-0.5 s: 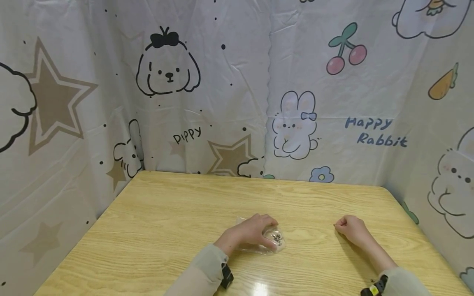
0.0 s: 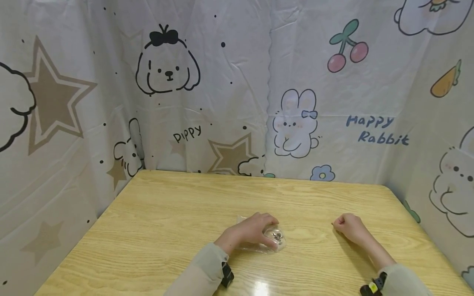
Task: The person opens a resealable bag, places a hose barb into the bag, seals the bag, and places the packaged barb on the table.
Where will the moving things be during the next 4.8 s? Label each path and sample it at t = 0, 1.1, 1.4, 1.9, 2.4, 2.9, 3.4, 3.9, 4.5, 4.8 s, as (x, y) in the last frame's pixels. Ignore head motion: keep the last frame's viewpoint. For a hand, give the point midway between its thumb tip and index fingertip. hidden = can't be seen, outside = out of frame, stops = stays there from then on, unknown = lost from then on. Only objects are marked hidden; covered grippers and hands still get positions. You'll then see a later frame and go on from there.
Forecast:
small metal hose barb: (332, 224) (314, 224) (304, 226) (288, 230) hidden hidden hidden hidden hidden hidden
right hand: (336, 226) (313, 223) (303, 224) (288, 227) (281, 234) (292, 234) (318, 241) (343, 251) (370, 270) (371, 275)

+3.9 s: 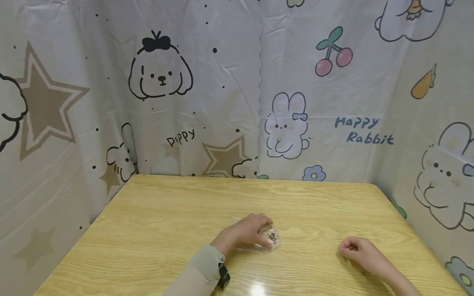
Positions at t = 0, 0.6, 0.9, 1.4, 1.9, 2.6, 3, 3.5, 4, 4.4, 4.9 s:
small metal hose barb: (364, 273) (364, 273) (364, 273) (362, 272) (362, 271) (344, 255) (326, 246) (300, 238) (280, 235) (275, 233) hidden
right hand: (335, 247) (360, 265) (362, 270) (359, 269) (359, 268) (341, 253) (323, 244) (299, 236) (281, 233) (275, 232) (275, 232)

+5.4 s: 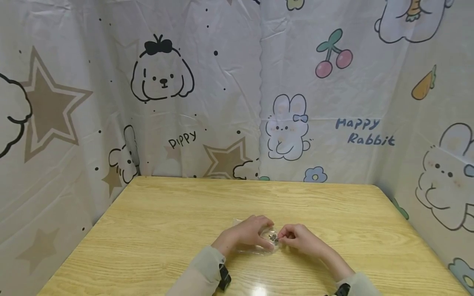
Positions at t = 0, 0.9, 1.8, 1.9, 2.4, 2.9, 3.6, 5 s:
clear resealable plastic bag: (259, 243) (259, 247) (257, 257) (260, 259) (269, 251) (267, 243) (265, 235) (265, 233)
left hand: (273, 233) (267, 226) (263, 230) (262, 228) (259, 218) (255, 211) (252, 206) (252, 206)
right hand: (277, 237) (275, 247) (278, 243) (280, 240) (286, 222) (284, 210) (279, 210) (275, 209)

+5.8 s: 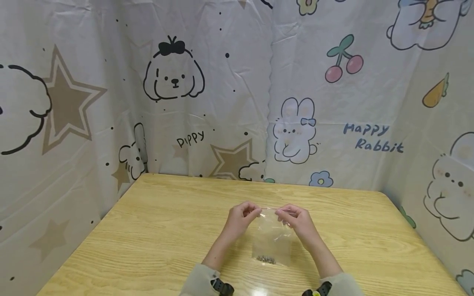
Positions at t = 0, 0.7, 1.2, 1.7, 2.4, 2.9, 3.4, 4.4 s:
right hand: (274, 211) (272, 209) (269, 209) (267, 212) (279, 212) (288, 212) (286, 211) unknown

